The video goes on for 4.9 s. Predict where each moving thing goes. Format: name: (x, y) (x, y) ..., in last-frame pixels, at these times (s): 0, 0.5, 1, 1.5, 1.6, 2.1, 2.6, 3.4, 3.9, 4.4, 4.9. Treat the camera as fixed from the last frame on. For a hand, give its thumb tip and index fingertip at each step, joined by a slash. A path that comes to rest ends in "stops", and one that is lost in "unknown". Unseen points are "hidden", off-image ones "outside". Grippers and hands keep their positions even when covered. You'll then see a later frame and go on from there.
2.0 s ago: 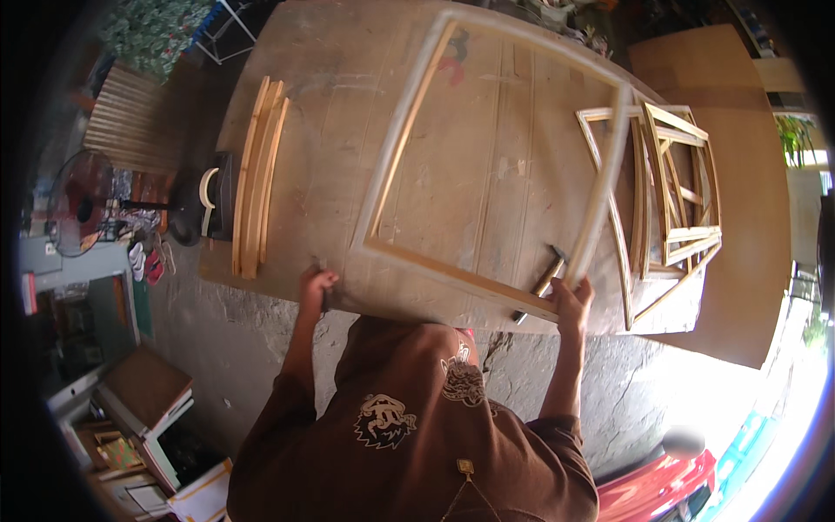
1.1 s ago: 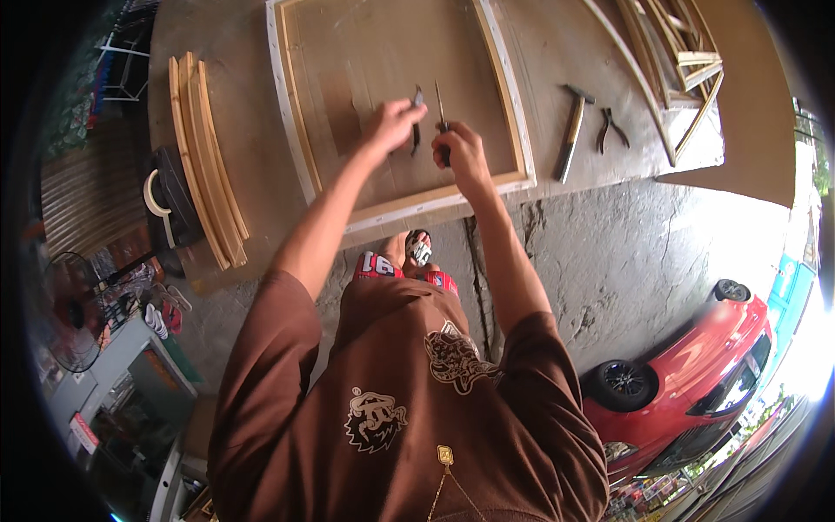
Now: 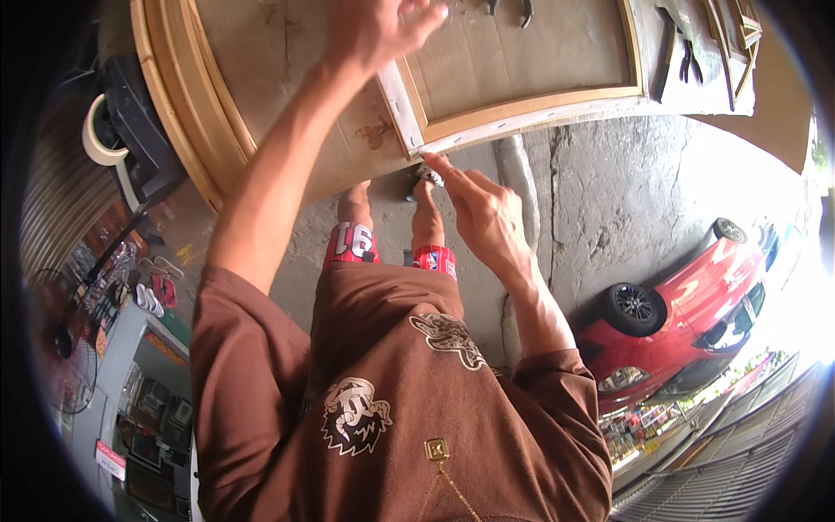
wooden frame with white canvas edging: (502, 52) (496, 64) (499, 62) (501, 60) (504, 61) (508, 74) (505, 65) (503, 58) (517, 64) (512, 56) (503, 32)
left hand: (438, 3)/(426, 1) outside outside/(418, 6) outside/(416, 5) outside/(415, 5) outside/(412, 2) (439, 3)/(416, 9) (434, 4)/(411, 11) (442, 4)/(417, 13) (424, 2)/(405, 10) (425, 4)/(403, 14)
right hand: (452, 190)/(432, 155) (460, 192)/(433, 152) (455, 188)/(429, 153) (445, 192)/(424, 153) (438, 189)/(422, 153) (481, 173)/(467, 140) (480, 196)/(464, 146) (475, 183)/(459, 145) (487, 170)/(486, 143) (538, 165)/(509, 129) (519, 171)/(497, 134)

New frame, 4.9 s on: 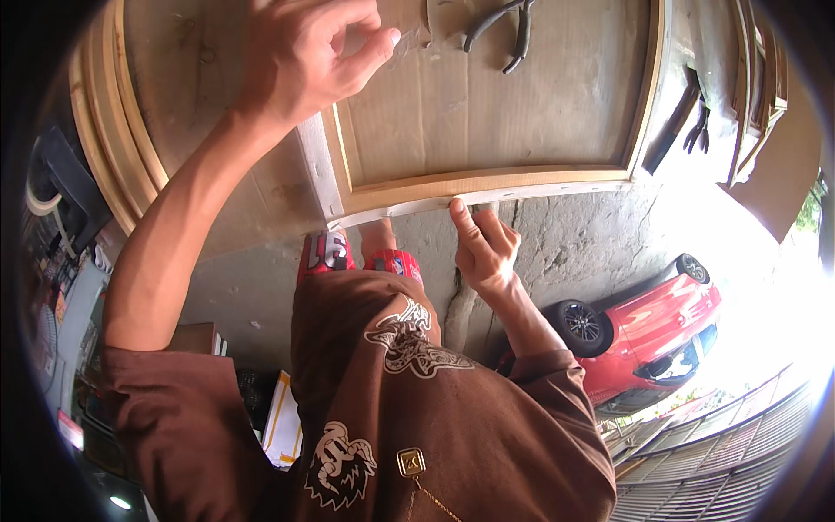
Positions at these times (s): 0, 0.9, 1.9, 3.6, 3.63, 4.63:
wooden frame with white canvas edging: (483, 89) (486, 116) (478, 109) (487, 100) stops
left hand: (391, 32)/(358, 45) (381, 21)/(350, 27) (342, 28)/(318, 38) (365, 36)/(338, 43) (367, 36)/(340, 42) (371, 46)/(350, 45)
right hand: (472, 228)/(452, 196) (527, 220)/(520, 193) (521, 224)/(512, 188) (585, 230)/(563, 192) (583, 234)/(561, 193) (573, 243)/(562, 190)

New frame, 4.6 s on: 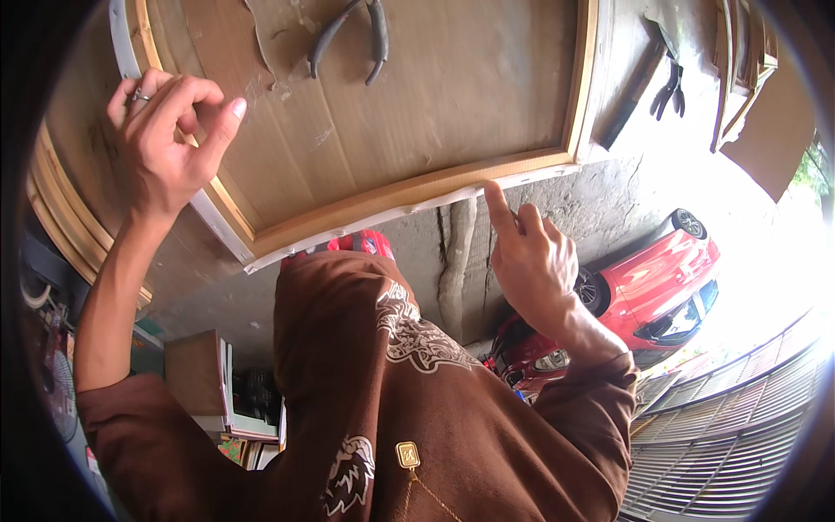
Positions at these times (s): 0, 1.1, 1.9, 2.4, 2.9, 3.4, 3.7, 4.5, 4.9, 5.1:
wooden frame with white canvas edging: (365, 104) (390, 93) (389, 97) (393, 98) (393, 95) (387, 91) (384, 86) (389, 91) (387, 89) (384, 86)
left hand: (234, 96)/(214, 104) (220, 86)/(203, 99) (210, 88)/(195, 103) (223, 100)/(201, 111) (219, 107)/(200, 106) (217, 98)/(198, 102) (213, 97)/(195, 103) (220, 105)/(195, 109) (216, 106)/(195, 106) (211, 101)/(191, 103)
right hand: (515, 235)/(492, 181) (499, 204)/(498, 184) (554, 198)/(534, 175) (551, 214)/(531, 175) (526, 196)/(525, 170) (517, 176)/(524, 170) (542, 188)/(551, 168) (567, 204)/(555, 165) (556, 193)/(556, 166) (551, 179)/(559, 157)

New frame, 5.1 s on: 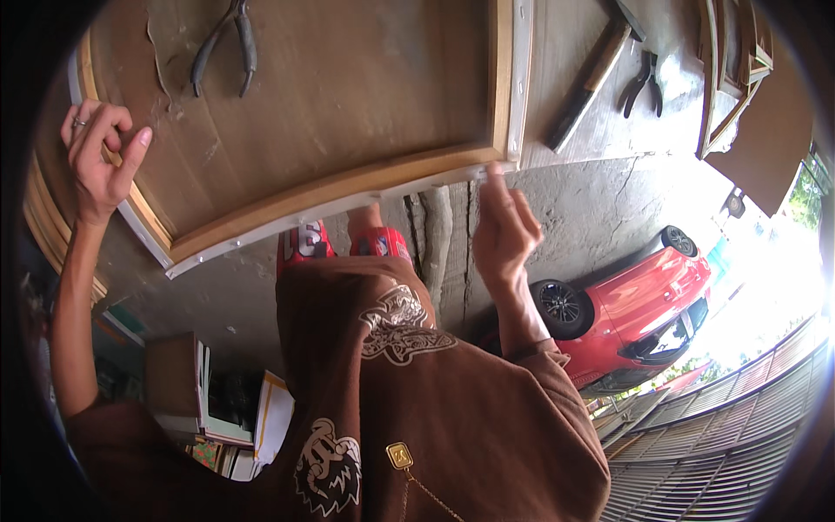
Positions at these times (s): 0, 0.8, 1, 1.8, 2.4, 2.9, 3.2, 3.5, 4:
wooden frame with white canvas edging: (298, 91) (299, 88) (297, 88) (353, 84) (334, 90) (303, 115) (299, 120) (295, 121) (292, 128)
black-handled screwdriver: hidden hidden hidden hidden (583, 160) (580, 156) (578, 138) (561, 116) (583, 176)
left hand: (136, 121)/(120, 124) (140, 121)/(120, 128) (138, 122)/(117, 131) (358, 157)/(367, 110) (433, 172)/(465, 152) (430, 182)/(465, 164) (433, 180)/(462, 164) (431, 183)/(465, 160) (441, 180)/(467, 158)
right hand: (487, 185)/(490, 158) (486, 182)/(493, 159) (495, 193)/(496, 157) (512, 180)/(519, 151) (532, 177)/(506, 165) (513, 185)/(516, 186) (513, 182)/(514, 180) (518, 162)/(511, 161) (512, 206)/(515, 208)

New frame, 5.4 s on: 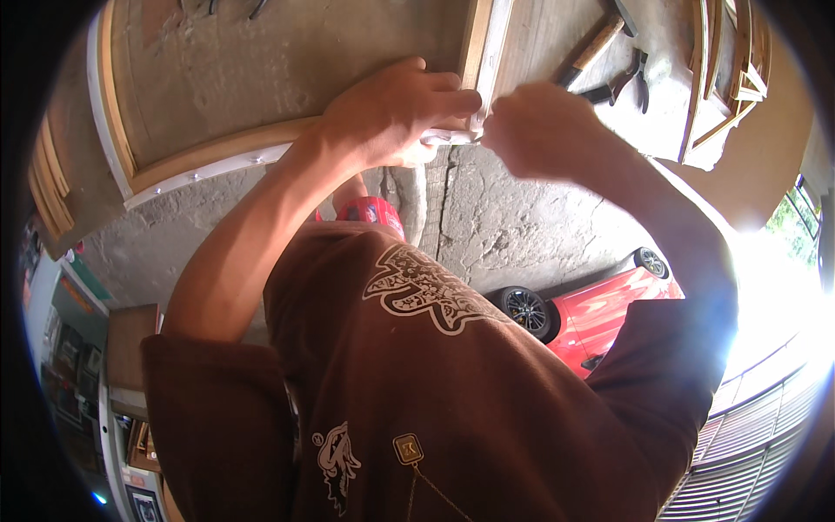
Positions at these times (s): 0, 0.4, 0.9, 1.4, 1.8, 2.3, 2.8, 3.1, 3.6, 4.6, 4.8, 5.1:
wooden frame with white canvas edging: (290, 68) (292, 69) (294, 70) (293, 71) (295, 71) (298, 66) (292, 54) (292, 32) outside (276, 21) (277, 35) (275, 38)
grey-handled bent-nose pliers: (239, 7) (239, 7) (239, 7) (239, 7) (239, 7) (239, 7) (239, 7) (239, 7) (239, 7) outside (208, 79) (215, 216)
black-handled screwdriver: (568, 104) (548, 95) (552, 90) (564, 103) (541, 98) (540, 93) (543, 102) (525, 96) (568, 53) outside outside hidden
left hand: (429, 136)/(469, 115) (424, 136)/(474, 114) (427, 136)/(467, 117) (429, 137)/(470, 116) (429, 134)/(468, 107) (429, 134)/(471, 103) (437, 135)/(488, 84) (441, 132)/(490, 73) (459, 128)/(477, 33) unknown
right hand: (507, 143)/(514, 142) (493, 140)/(506, 129) (502, 136)/(515, 129) (504, 158)/(516, 158) (496, 135)/(506, 121) (494, 136)/(498, 119) (482, 148)/(476, 141) (478, 148)/(475, 147) (526, 47)/(531, 41) outside/(282, 21) (222, 109)/(210, 100) (222, 241)/(207, 215)

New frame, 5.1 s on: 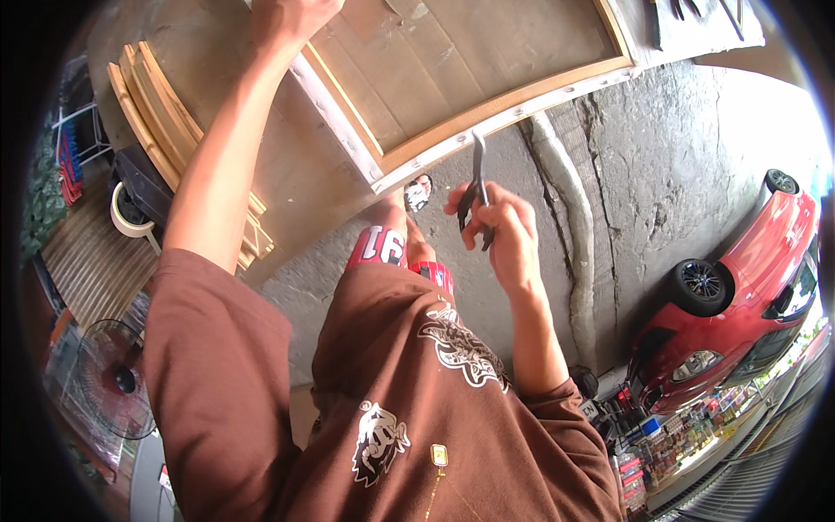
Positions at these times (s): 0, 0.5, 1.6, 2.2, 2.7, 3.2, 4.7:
wooden frame with white canvas edging: (444, 59) (443, 60) (443, 64) (441, 64) (441, 63) (437, 63) (421, 53)
grey-handled bent-nose pliers: (476, 189) (407, 218) (401, 226) (402, 230) (442, 200) (434, 194) (472, 178)
right hand: (485, 214)/(456, 202) (408, 226)/(413, 242) (404, 222)/(394, 261) (405, 242)/(408, 257) (434, 208)/(445, 226) (426, 199)/(436, 221) (467, 186)/(467, 216)

